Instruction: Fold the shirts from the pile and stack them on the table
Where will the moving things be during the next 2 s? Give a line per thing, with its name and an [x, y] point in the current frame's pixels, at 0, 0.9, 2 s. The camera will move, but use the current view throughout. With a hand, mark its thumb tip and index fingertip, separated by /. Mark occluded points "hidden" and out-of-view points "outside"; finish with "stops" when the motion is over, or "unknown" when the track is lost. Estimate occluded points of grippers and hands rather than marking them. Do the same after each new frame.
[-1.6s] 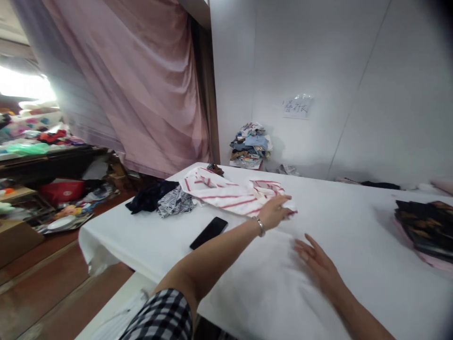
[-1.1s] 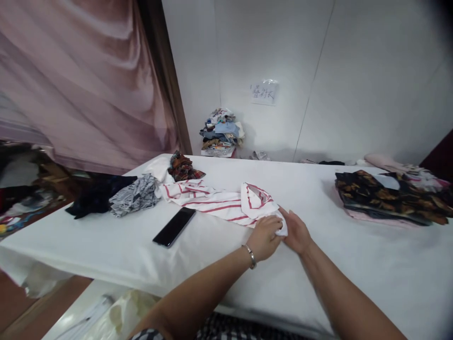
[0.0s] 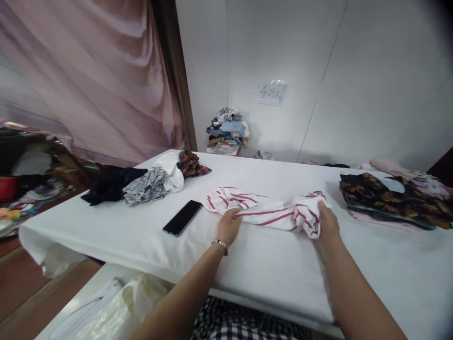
white shirt with red stripes: [265, 212] [279, 216] [258, 209]
right hand: [317, 203]/[317, 204] [343, 212]/[345, 216] [258, 182]/[257, 182]

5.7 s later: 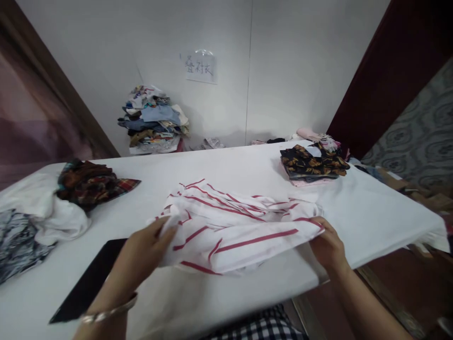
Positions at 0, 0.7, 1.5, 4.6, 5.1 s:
white shirt with red stripes: [237, 230] [238, 214] [227, 188] [223, 206] [226, 212]
left hand: [183, 226]/[179, 220] [231, 158]/[228, 163] [213, 211]/[214, 202] unknown
right hand: [315, 224]/[304, 223] [317, 210]/[318, 205] [277, 205]/[282, 189] [300, 195]/[302, 199] [316, 186]/[317, 189]

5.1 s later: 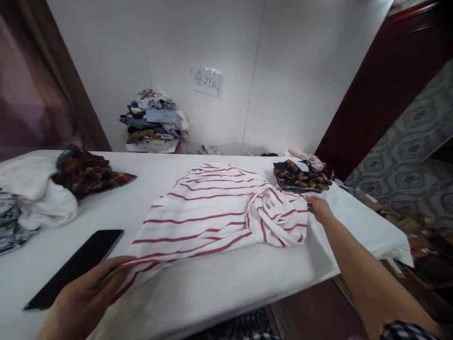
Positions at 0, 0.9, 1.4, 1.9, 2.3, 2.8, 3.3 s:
white shirt with red stripes: [221, 212] [222, 215] [221, 211] [218, 205] [222, 205] [228, 208] [233, 212]
left hand: [129, 269]/[133, 264] [141, 282]/[147, 273] [138, 276]/[143, 274] [174, 193]/[171, 192] [169, 243]/[169, 235] [152, 251]/[156, 250] [119, 258]/[134, 248]
right hand: [302, 196]/[304, 199] [295, 215]/[293, 210] [311, 209]/[306, 208] [275, 182]/[275, 182] [295, 222]/[296, 213] [308, 213]/[308, 211] [309, 217]/[308, 215]

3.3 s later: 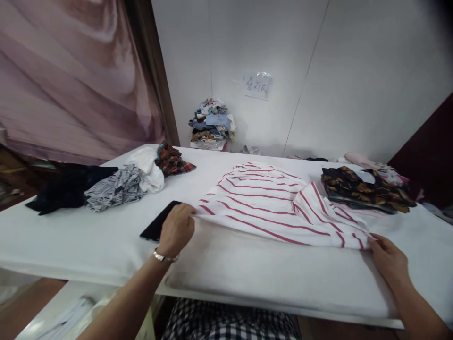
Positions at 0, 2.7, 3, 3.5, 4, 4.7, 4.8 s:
white shirt with red stripes: [273, 208] [258, 204] [264, 205] [263, 203] stops
right hand: [369, 238]/[367, 235] [362, 236]/[364, 234] stops

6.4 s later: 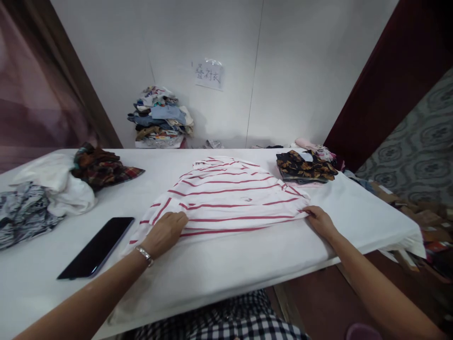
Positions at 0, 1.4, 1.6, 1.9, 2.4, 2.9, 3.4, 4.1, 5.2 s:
white shirt with red stripes: [226, 199] [216, 201] [216, 200] [215, 200] [217, 201] [225, 205] [225, 206] [219, 198] [221, 198]
right hand: [309, 216]/[303, 211] [288, 189]/[289, 195] [282, 191]/[285, 194] [297, 187]/[298, 185] [300, 185]/[301, 182] [260, 215]/[258, 205] [257, 213]/[254, 202] [301, 218]/[296, 215] [280, 199]/[278, 199]

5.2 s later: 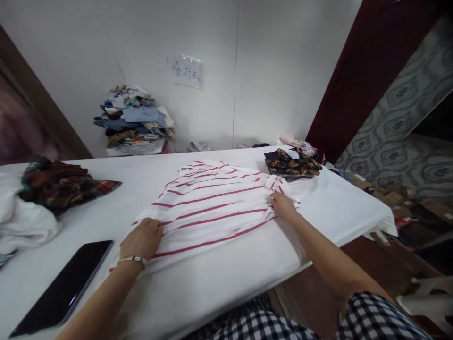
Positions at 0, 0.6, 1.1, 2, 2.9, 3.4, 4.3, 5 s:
white shirt with red stripes: [212, 205] [216, 207] [216, 211] [209, 211] [210, 211] [210, 211] [212, 215] [203, 217]
left hand: [161, 224]/[161, 229] [153, 214]/[151, 209] unknown
right hand: [272, 198]/[270, 199] [253, 217]/[250, 206] [244, 223]/[239, 210] [224, 161]/[226, 165] unknown

